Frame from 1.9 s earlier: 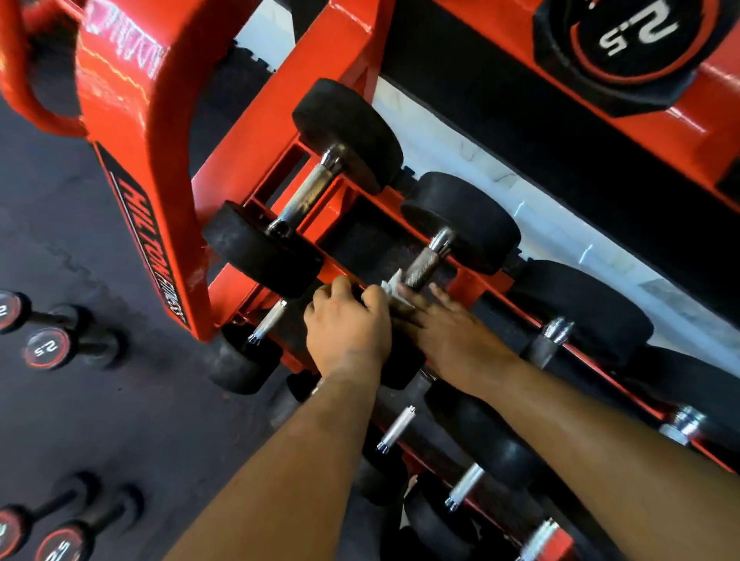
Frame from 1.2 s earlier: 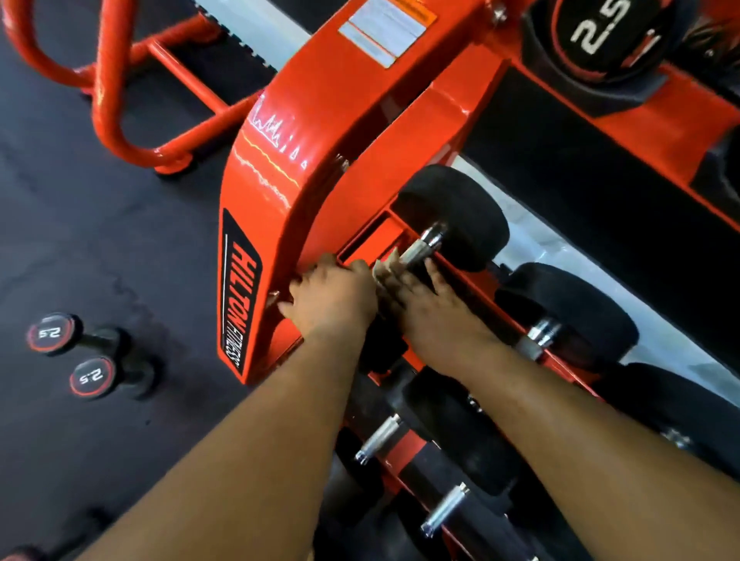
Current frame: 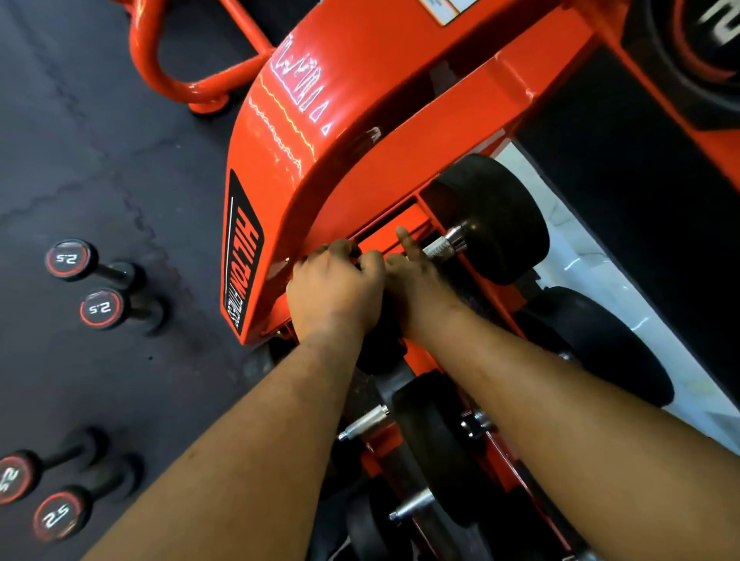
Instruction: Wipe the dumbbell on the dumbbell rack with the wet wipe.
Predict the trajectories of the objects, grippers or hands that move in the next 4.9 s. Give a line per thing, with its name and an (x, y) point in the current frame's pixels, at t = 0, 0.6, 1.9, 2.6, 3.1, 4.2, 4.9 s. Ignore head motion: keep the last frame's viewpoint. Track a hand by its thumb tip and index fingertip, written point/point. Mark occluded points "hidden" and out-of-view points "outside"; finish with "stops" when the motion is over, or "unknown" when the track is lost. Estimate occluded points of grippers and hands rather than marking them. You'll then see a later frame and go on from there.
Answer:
white wet wipe: (407, 259) (413, 257) (404, 257) (424, 248) (445, 233) (444, 239) (431, 242)
right hand: (387, 296)/(369, 279) (385, 298)/(372, 281) (389, 302)/(372, 279) (417, 304)/(398, 266) (450, 297)/(432, 246) (444, 226)/(444, 237) (429, 218)/(436, 227)

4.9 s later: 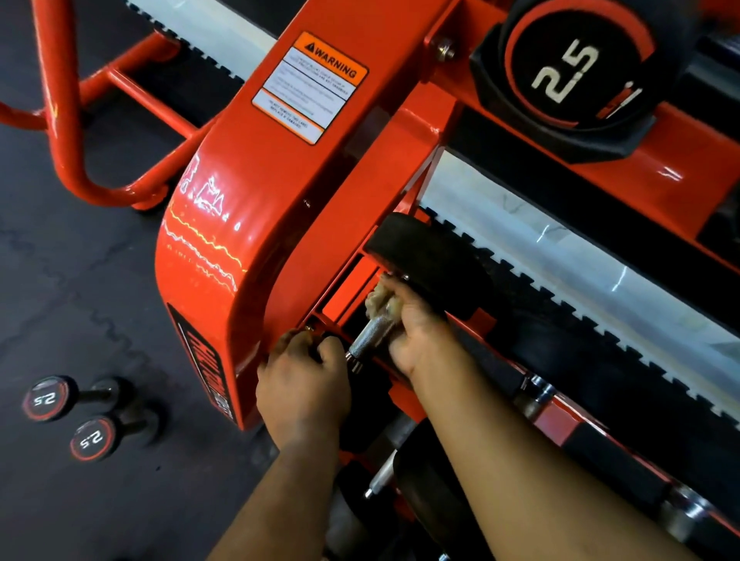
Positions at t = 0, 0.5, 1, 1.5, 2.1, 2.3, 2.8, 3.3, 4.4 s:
white wet wipe: (383, 302) (383, 308) (379, 316) (377, 325) (373, 374) (370, 330) (358, 351) (367, 440) (303, 412)
left hand: (318, 342)/(324, 347) (316, 342)/(322, 351) (320, 341)/(319, 330) (319, 342)/(316, 335) (319, 340)/(316, 335) (318, 340)/(313, 332) (313, 334)/(313, 335) (311, 473)/(274, 426) (280, 445)/(264, 421)
right hand: (374, 279)/(382, 287) (379, 287)/(375, 297) (370, 303)/(369, 312) (378, 316)/(363, 317) (366, 384)/(354, 392) (382, 339)/(354, 313) (402, 407)/(373, 390) (369, 473)/(355, 423) (319, 441)/(298, 420)

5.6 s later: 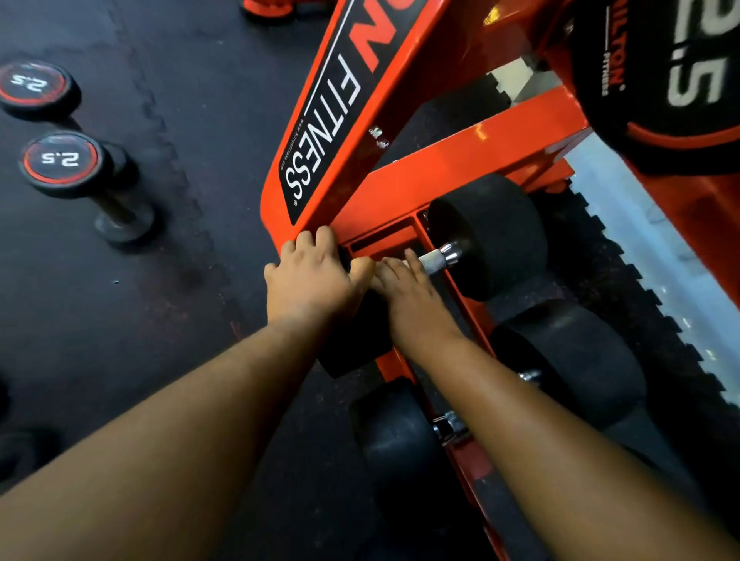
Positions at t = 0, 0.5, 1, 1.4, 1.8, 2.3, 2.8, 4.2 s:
white wet wipe: (387, 270) (393, 272) (397, 270) (406, 265) (414, 260) (434, 267) (431, 268) (396, 291)
right hand: (393, 300)/(368, 269) (401, 315)/(377, 276) (404, 316)/(385, 276) (406, 312)/(393, 272) (417, 301)/(401, 266) (439, 305)/(439, 259) (427, 237)/(424, 241) (403, 254)/(388, 264)

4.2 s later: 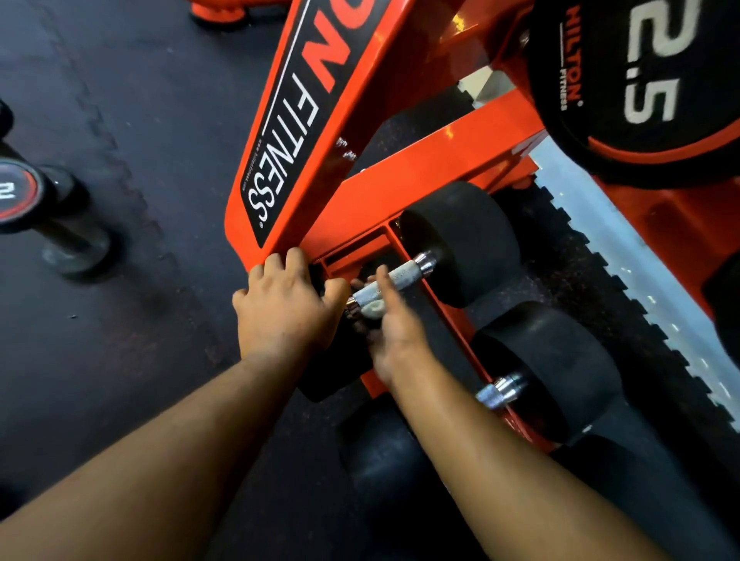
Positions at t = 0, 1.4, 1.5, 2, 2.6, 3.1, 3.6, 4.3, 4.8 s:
white wet wipe: (373, 305) hidden hidden (432, 443) hidden hidden hidden (479, 398) (481, 436)
left hand: (330, 278)/(305, 280) (331, 275)/(304, 280) (329, 279)/(303, 281) (410, 459)/(376, 408) (410, 454)/(371, 408) (413, 457)/(373, 410) stops
right hand: (377, 267)/(363, 277) (367, 311)/(342, 293) (382, 341)/(354, 312) (458, 466)/(427, 426) (451, 466)/(429, 419) (453, 447)/(436, 415) (443, 426)/(434, 417) (477, 440)/(440, 402) (509, 453)/(483, 404)

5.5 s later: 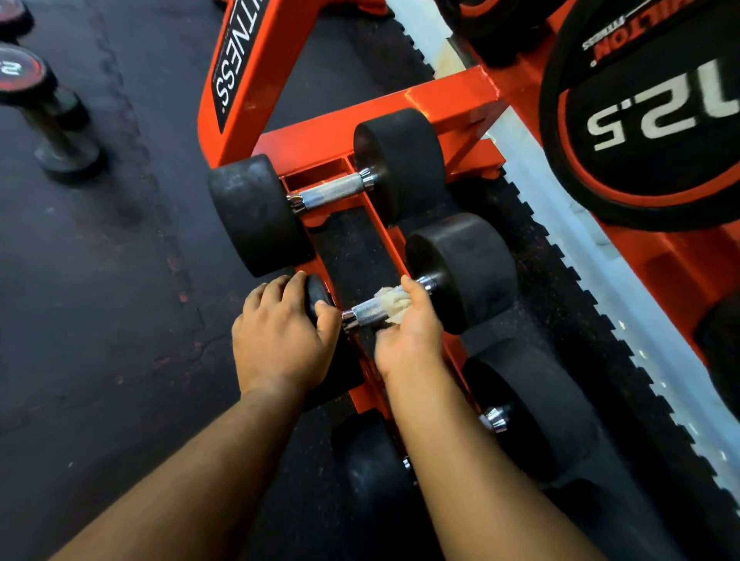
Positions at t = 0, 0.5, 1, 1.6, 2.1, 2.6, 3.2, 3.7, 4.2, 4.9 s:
white wet wipe: (393, 303) (390, 301) (372, 309) (374, 317) (373, 336) hidden hidden (401, 402) (407, 416) (416, 436)
left hand: (319, 300)/(300, 278) (318, 301)/(299, 279) (318, 299)/(298, 277) (317, 299)/(297, 276) (317, 300)/(298, 276) (320, 301)/(299, 277) (319, 300)/(299, 276) (332, 344)/(305, 304) (389, 439)/(366, 413) (387, 438)/(367, 410)
right hand: (395, 279)/(395, 286) (405, 273)/(395, 283) (368, 297)/(349, 308) (366, 332)/(361, 298) (371, 340)/(354, 335) (352, 322)/(345, 308) (400, 310)/(398, 279) (426, 435)/(399, 381) (398, 470)/(392, 455) (452, 500)/(426, 437)

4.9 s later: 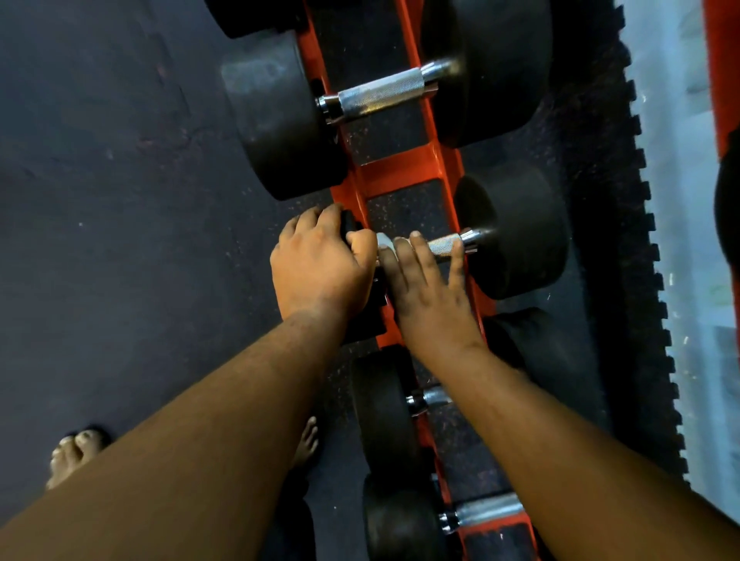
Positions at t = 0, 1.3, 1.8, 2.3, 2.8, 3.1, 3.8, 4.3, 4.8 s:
white wet wipe: (387, 244) (456, 238) (441, 244) (440, 232) (420, 235) (413, 230) (398, 283) (383, 282) (413, 376)
left hand: (350, 229)/(340, 209) (352, 230)/(339, 207) (351, 233)/(340, 205) (353, 234)/(338, 207) (351, 233)/(335, 208) (352, 232)/(336, 206) (350, 231)/(338, 208) (342, 251)/(325, 209) (405, 398)/(385, 355)
right hand: (407, 300)/(397, 247) (449, 295)/(458, 234) (456, 214)/(449, 218) (433, 219)/(432, 218) (410, 227)/(406, 226) (407, 220)/(400, 218) (394, 289)/(384, 280) (405, 329)/(384, 276) (421, 432)/(411, 380)

